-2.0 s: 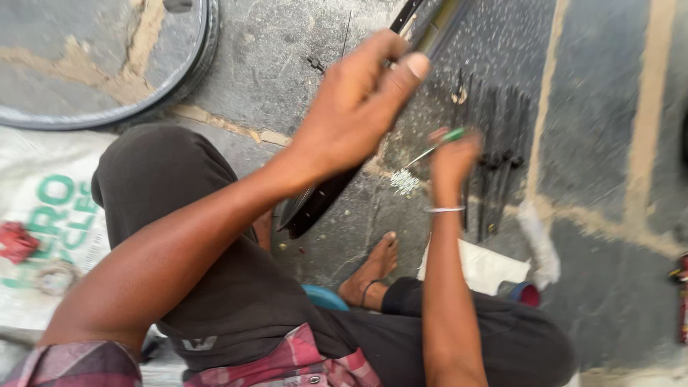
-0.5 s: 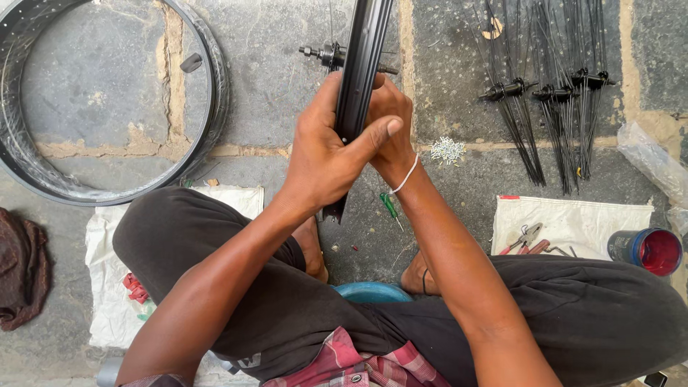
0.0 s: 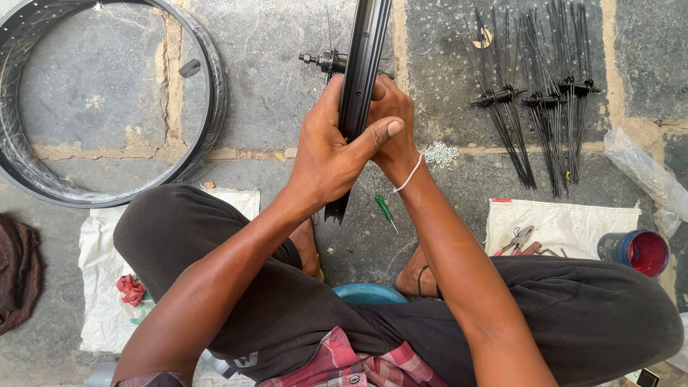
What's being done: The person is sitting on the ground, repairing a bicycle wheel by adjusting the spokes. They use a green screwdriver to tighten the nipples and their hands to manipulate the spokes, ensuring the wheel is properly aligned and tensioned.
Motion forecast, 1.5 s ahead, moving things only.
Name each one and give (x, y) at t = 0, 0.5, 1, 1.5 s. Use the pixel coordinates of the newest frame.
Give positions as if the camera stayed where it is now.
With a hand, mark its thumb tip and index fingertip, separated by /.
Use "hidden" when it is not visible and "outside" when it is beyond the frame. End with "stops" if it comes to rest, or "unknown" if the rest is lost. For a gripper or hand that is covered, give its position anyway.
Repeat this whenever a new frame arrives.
black spoked bicycle wheel: (358, 73) (346, 89) (354, 48) (332, 75)
left hand: (398, 125)/(374, 98) (391, 133)/(366, 98) (395, 119)/(374, 81) (409, 125)/(385, 91)
right hand: (333, 99)/(359, 100) (451, 162)/(455, 164) (440, 160)/(448, 156) (390, 74)/(390, 36)

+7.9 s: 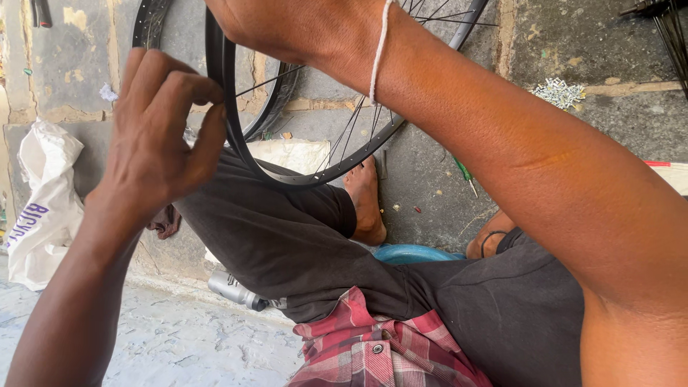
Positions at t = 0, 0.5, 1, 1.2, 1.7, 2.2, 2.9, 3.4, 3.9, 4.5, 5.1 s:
black spoked bicycle wheel: (339, 48) (297, 23) outside outside outside outside outside outside (303, 36) outside outside
left hand: (215, 105)/(211, 96) (189, 39)/(202, 41) (302, 60)/outside (319, 34)/outside (354, 75)/outside (340, 52)/outside (350, 25)/(336, 3) (352, 30)/(339, 10) (297, 5)/(318, 17) outside (336, 23)/outside

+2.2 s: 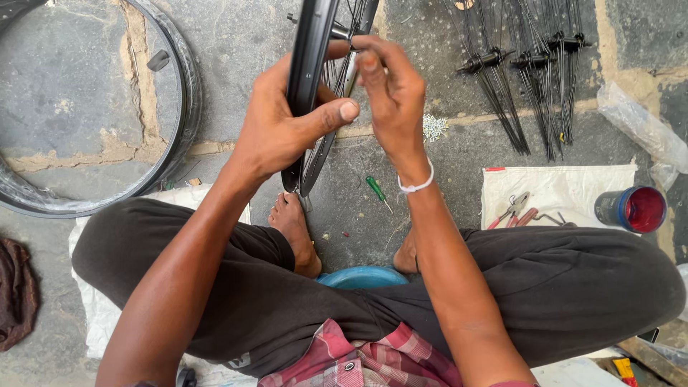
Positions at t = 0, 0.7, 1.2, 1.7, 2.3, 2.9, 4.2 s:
black spoked bicycle wheel: (325, 52) (327, 48) (327, 51) (320, 93) (289, 31) (294, 55) (291, 56)
left hand: (352, 107)/(340, 56) (363, 88)/(340, 69) (366, 92)/(342, 74) (328, 71)/(327, 79) (301, 42)/(316, 51) (357, 87)/(332, 46) (360, 86)/(334, 47)
right hand: (359, 66)/(352, 57) (325, 88)/(325, 82) (322, 88)/(326, 88) (428, 68)/(433, 63) (427, 147)/(432, 148) (319, 22)/outside (319, 42)/(320, 28)

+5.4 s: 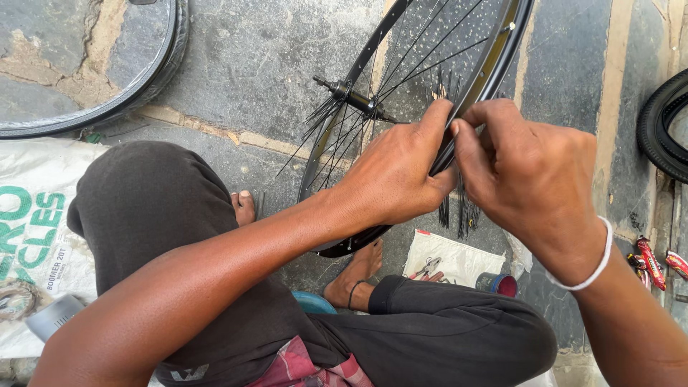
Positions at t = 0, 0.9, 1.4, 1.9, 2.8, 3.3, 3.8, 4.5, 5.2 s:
black spoked bicycle wheel: (392, 108) (394, 107) (394, 110) (395, 110) (397, 113) (403, 111) (401, 108) (397, 107) (388, 92)
left hand: (451, 170)/(444, 126) (447, 172)/(441, 127) (444, 172)/(441, 126) (446, 170)/(443, 122) (437, 174)/(442, 126) (433, 175)/(450, 115) (440, 177)/(457, 111) (434, 176)/(452, 116) (382, 146)/(370, 113)
right hand: (465, 126)/(473, 118) (469, 129)/(473, 121) (461, 126)/(475, 123) (468, 125)/(477, 116) (460, 134)/(475, 130) (475, 128)/(481, 118) (472, 124)/(484, 118) (465, 124)/(476, 119) (410, 124)/(406, 93)

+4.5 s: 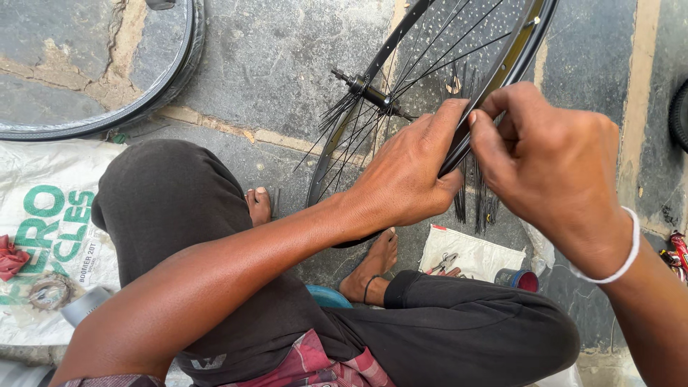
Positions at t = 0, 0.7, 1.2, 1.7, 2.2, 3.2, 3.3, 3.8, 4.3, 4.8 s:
black spoked bicycle wheel: (409, 101) (399, 86) (396, 86) (400, 88) (408, 101) (411, 106) (414, 114) (414, 71) (404, 81) (408, 72)
left hand: (448, 171)/(466, 107) (394, 141)/(382, 108) (425, 144)/(398, 93) (423, 151)/(406, 113) (429, 175)/(417, 125) (426, 138)/(419, 118) (419, 112)/(418, 118) (414, 85)/(410, 95) (413, 92)/(405, 109) (411, 89)/(400, 107)
right hand: (479, 116)/(491, 110) (425, 118)/(419, 86) (358, 141)/(359, 122) (385, 128)/(386, 100) (387, 130)/(394, 132) (406, 126)/(411, 128) (401, 160)/(407, 161) (366, 191)/(370, 196) (368, 191)/(375, 190) (370, 185)/(374, 184)

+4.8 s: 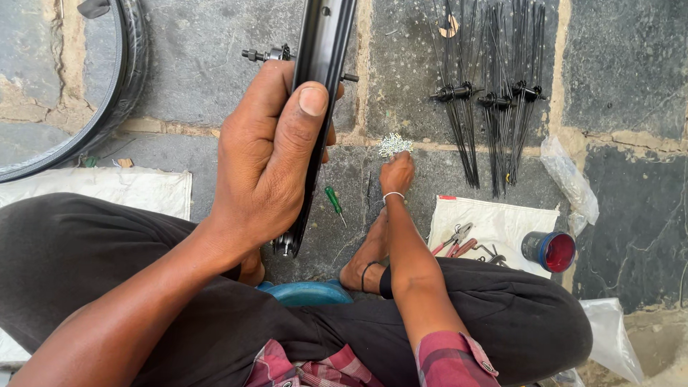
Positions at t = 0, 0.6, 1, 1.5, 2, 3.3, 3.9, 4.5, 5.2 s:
black spoked bicycle wheel: (315, 70) (319, 74) (296, 94) (272, 93) (269, 99) (296, 95) (289, 101) (302, 96) (288, 103)
silver spoke nipple: hidden hidden (371, 103) (322, 112) (325, 110) hidden hidden hidden hidden
left hand: (313, 99)/(330, 111) (377, 146)/(343, 103) (394, 162)/(362, 98) (383, 158)/(352, 90) (335, 139)/(331, 124) (221, 155)/(212, 134) (220, 156)/(220, 128) (232, 154)/(223, 125) (219, 158)/(199, 130)
right hand: (394, 160)/(398, 158) (399, 126)/(399, 129) (395, 82)/(405, 33) (346, 104)/(320, 69) (299, 67)/(335, 37) outside outside outside outside

